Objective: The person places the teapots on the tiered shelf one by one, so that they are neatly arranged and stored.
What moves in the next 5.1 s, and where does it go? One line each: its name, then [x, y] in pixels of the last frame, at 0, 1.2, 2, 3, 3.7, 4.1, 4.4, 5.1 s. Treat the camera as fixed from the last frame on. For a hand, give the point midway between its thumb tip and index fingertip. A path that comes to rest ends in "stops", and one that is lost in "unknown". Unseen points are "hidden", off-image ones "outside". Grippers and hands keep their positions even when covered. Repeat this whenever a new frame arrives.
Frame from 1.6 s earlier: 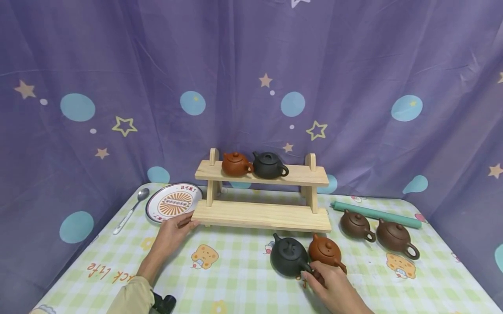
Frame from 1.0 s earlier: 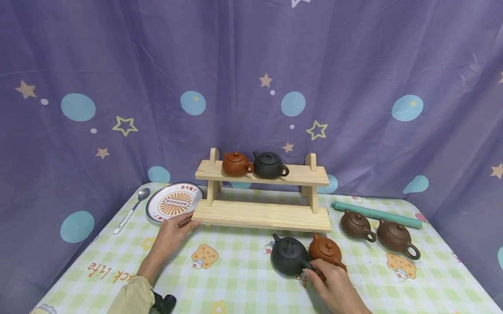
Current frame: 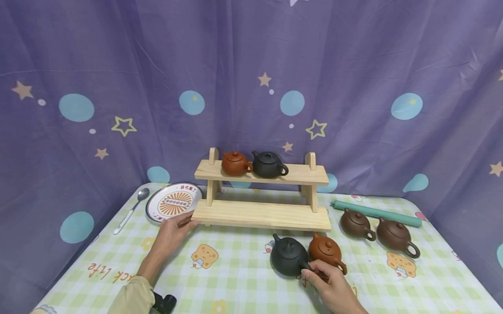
black clay teapot: [288, 256] [290, 253] [302, 231] [316, 187] [313, 171] [309, 168] [307, 167] [300, 168]
right hand: [297, 271] [302, 263] [317, 241] [329, 198] [324, 180] [319, 175] [316, 174] [309, 175]

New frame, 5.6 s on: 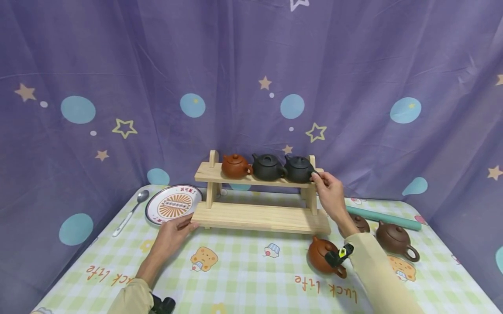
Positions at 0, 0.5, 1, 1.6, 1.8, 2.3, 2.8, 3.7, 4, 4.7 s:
right hand: [306, 176] [308, 177] [316, 181] [328, 206] [333, 216] [340, 244] [341, 264] [332, 270] [331, 271] [334, 265]

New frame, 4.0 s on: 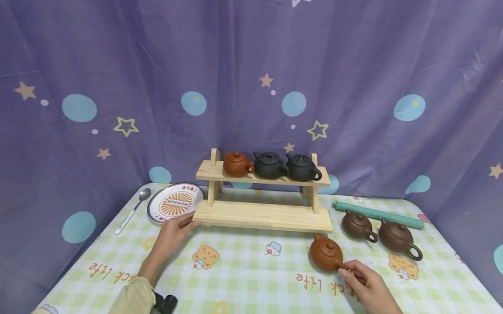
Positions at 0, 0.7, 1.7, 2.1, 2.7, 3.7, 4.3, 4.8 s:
reddish-orange clay teapot: [326, 254] [326, 252] [311, 236] [303, 231] [293, 222] [274, 212] [261, 209] [250, 208]
right hand: [333, 270] [335, 264] [322, 249] [314, 243] [303, 234] [284, 222] [270, 218] [258, 218]

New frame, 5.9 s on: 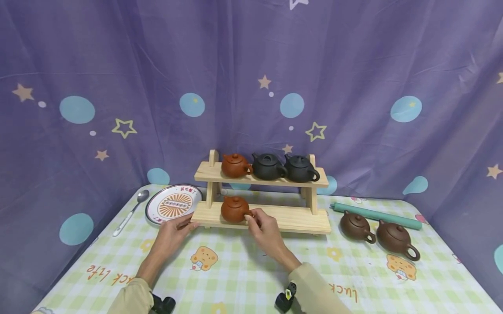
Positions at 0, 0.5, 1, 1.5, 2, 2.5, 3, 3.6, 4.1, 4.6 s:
right hand: [239, 217] [234, 218] [230, 220] [230, 220] [244, 224] [270, 226] [301, 229] [333, 233] [356, 233] [368, 233]

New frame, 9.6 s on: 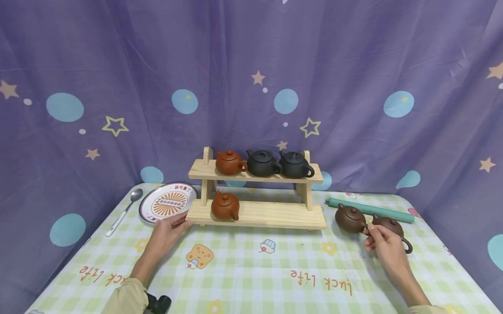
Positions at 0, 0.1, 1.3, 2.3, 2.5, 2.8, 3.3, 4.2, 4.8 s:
dark brown clay teapot: [351, 220] [350, 219] [331, 216] [300, 211] [293, 210] [283, 209] [270, 210] [261, 207] [260, 208]
right hand: [361, 227] [360, 226] [343, 221] [310, 216] [304, 214] [293, 213] [279, 214] [268, 212] [266, 214]

